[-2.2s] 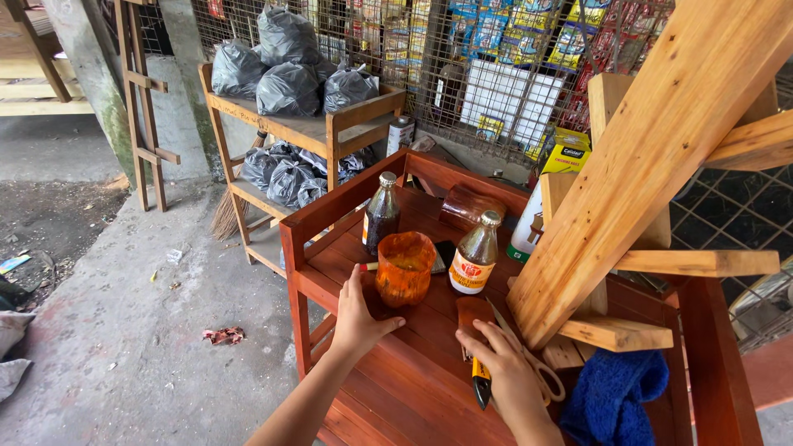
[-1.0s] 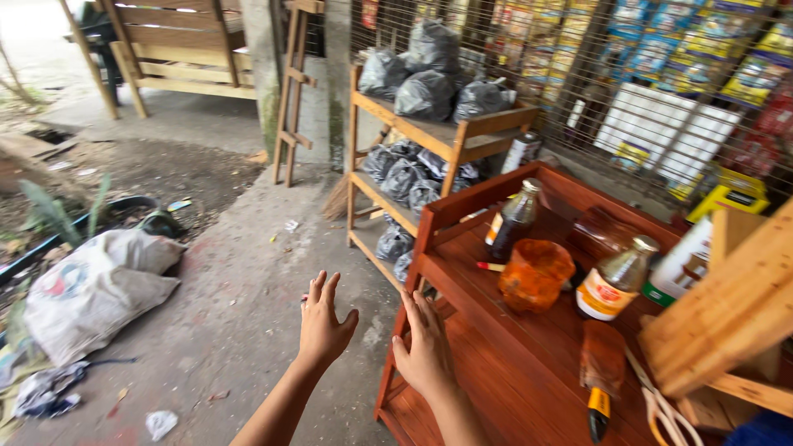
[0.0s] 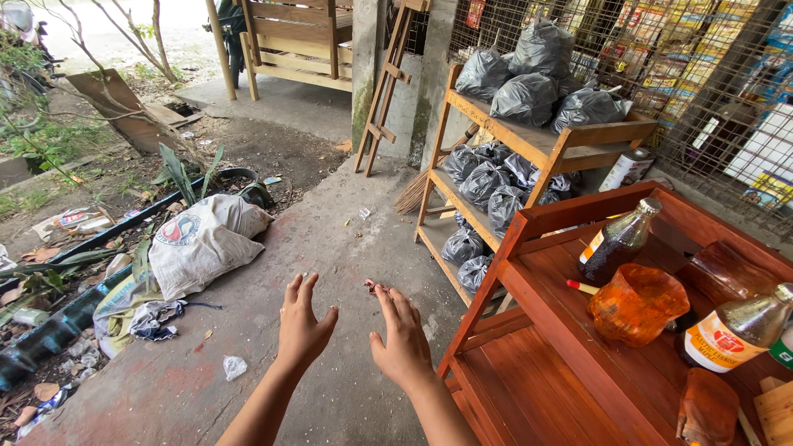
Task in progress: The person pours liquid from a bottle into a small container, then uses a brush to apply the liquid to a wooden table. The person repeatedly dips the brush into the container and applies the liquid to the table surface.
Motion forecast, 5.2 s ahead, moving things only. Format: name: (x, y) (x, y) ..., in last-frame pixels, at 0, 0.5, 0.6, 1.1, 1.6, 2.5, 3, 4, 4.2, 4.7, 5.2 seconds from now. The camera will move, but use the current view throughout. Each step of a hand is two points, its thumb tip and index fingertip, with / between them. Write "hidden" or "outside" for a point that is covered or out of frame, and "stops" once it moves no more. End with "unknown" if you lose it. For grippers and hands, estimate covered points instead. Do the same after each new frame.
plastic varnish bottle with red label: hidden (701, 344) (701, 344) (701, 344) (701, 344) outside outside (557, 307) (596, 307) (691, 315) (710, 316)
left hand: (335, 310)/(313, 272) (341, 304)/(321, 267) (343, 301)/(324, 265) (333, 309)/(314, 267) (351, 314)/(336, 279) (638, 375)/(632, 320) (682, 373)/(640, 324) (499, 292)/(481, 278) (521, 329)/(500, 288) (567, 323)/(544, 282) (579, 319)/(567, 283)
right hand: (374, 334)/(381, 285) (382, 334)/(389, 288) (385, 332)/(392, 285) (369, 332)/(395, 259) (402, 325)/(433, 271) (745, 283)/(734, 268) (696, 289)/(705, 275) (577, 261)/(564, 260) (576, 249)/(589, 290) (581, 234)/(617, 281) (606, 233)/(643, 276)

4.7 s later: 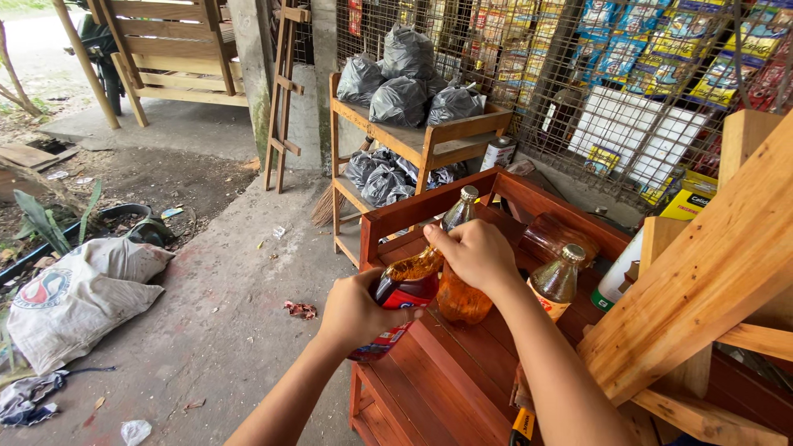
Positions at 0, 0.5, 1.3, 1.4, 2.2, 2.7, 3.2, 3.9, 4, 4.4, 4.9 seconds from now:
plastic varnish bottle with red label: (396, 301) (408, 298) (404, 308) (401, 309) (509, 325) (511, 342) (515, 345) (512, 350) (513, 351) (493, 339) (506, 327)
left hand: (418, 314)/(399, 279) (429, 308)/(421, 276) (427, 319)/(421, 283) (426, 321)/(419, 289) (537, 341)/(509, 304) (557, 325)/(527, 296) (560, 325)/(521, 302) (549, 345)/(526, 314) (554, 342)/(528, 315) (541, 326)/(514, 300) (546, 326)/(522, 302)
right hand: (425, 229)/(463, 266) (449, 224)/(485, 257) (461, 233)/(473, 259) (459, 236)/(471, 266) (515, 260)/(543, 279) (530, 260)/(556, 287) (530, 261)/(559, 288) (528, 274)/(558, 294) (530, 270)/(562, 294) (546, 258)/(573, 301) (562, 265)/(576, 302)

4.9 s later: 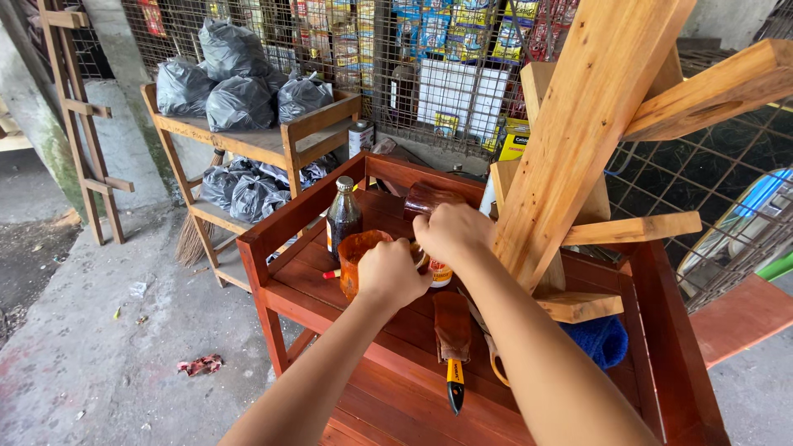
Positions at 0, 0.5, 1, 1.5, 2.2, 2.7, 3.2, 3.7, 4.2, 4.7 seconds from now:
plastic varnish bottle with red label: (399, 287) (395, 311) (389, 326) (371, 321) (317, 319) (284, 312) (282, 306) stops
left hand: (430, 274)/(406, 261) (427, 299)/(409, 277) (429, 292)/(407, 283) (406, 306)/(388, 289) (358, 303)/(327, 284) (321, 302)/(297, 277) stops
right hand: (426, 218)/(445, 245) (411, 242)/(431, 247) (417, 229)/(442, 251) (390, 247)/(411, 246) (393, 245)/(392, 232) (384, 258)/(384, 246) (381, 264)/(381, 249) stops

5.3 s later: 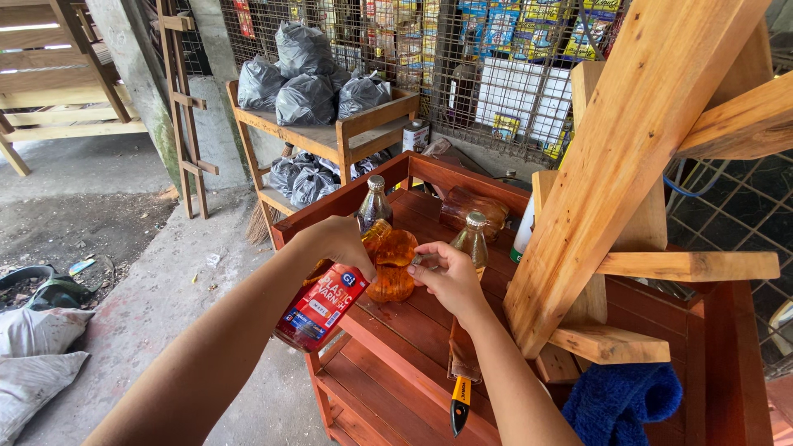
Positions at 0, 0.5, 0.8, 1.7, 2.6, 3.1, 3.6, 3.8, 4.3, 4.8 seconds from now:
plastic varnish bottle with red label: (330, 292) (354, 287) (383, 298) (412, 296) stops
left hand: (369, 283)/(344, 260) (380, 287)/(374, 261) (409, 296)/(402, 273) (437, 294)/(417, 271) (441, 299)/(432, 268) (439, 301)/(429, 272) (439, 302)/(427, 275) (440, 303)/(426, 274) (444, 294)/(433, 259) (440, 300)/(419, 262)
right hand: (411, 269)/(415, 253) (393, 212)/(379, 184) (408, 244)/(382, 226) (421, 247)/(421, 229) (418, 249)/(432, 237) (430, 251)/(413, 238) (438, 257)/(414, 241) (439, 258)/(419, 240) (416, 250)/(430, 237) (417, 255)/(404, 236)

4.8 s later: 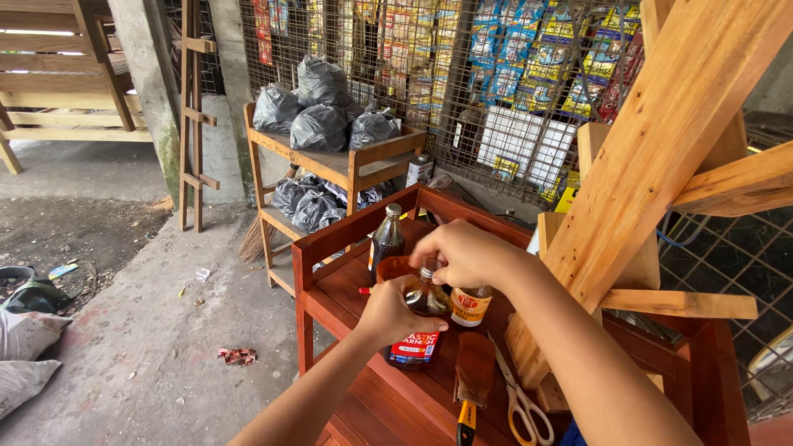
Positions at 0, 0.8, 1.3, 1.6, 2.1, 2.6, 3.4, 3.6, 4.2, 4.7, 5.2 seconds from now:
plastic varnish bottle with red label: (416, 327) (418, 328) (413, 324) (351, 273) (344, 255) stops
orange-stained plastic cup: (395, 271) (395, 271) (395, 271) (395, 271) (395, 271) (395, 271) (395, 271) (395, 271) (395, 271) (407, 287) (414, 306)
white-handled scissors: (519, 399) (519, 399) (519, 399) (519, 399) (519, 399) (519, 399) (524, 401) (522, 395) (520, 396) (492, 294) (435, 287)
left hand: (443, 330)/(423, 292) (447, 329)/(431, 288) (449, 315)/(422, 281) (381, 260)/(352, 246) (372, 245)/(336, 240) (362, 294)/(347, 276) (492, 410)/(465, 363) (490, 405)/(461, 356) (461, 366)/(441, 340) (422, 322)/(386, 284) (423, 349)/(397, 293)
right hand: (426, 285)/(414, 266) (428, 279)/(428, 263) (433, 263)/(440, 237) (416, 264)/(420, 248) (411, 287)/(414, 280) (483, 315)/(483, 313) (530, 426)/(533, 423) (515, 426)/(523, 423) (513, 424)/(536, 418) (502, 343)/(511, 310) (451, 296)/(442, 276)

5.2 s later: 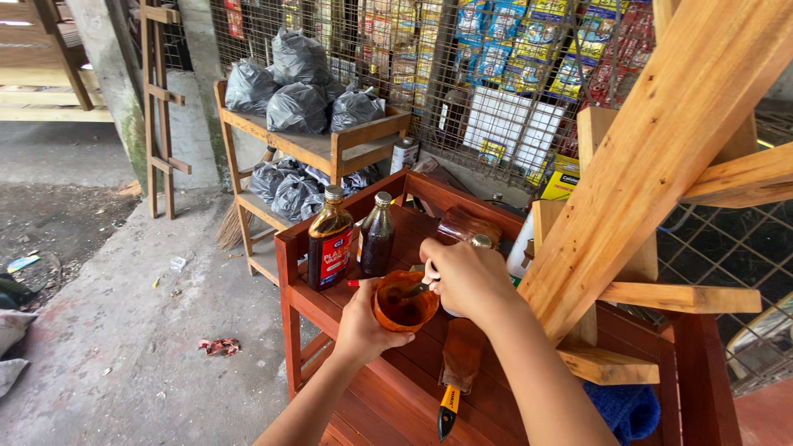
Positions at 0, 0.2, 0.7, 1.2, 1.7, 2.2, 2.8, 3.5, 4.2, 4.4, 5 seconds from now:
white-handled scissors: (429, 284) (409, 286) (415, 277) (408, 265) (422, 279) (447, 277) (468, 297) (451, 321) stops
right hand: (440, 285)/(431, 265) (419, 294)/(409, 282) (419, 282)/(407, 267) (410, 259)/(399, 257) (418, 264)/(408, 260) (447, 273)/(436, 259) (462, 282)/(456, 266) (465, 331)/(474, 314) (467, 336)/(474, 319) (468, 337)/(477, 321) (464, 344)/(471, 322)

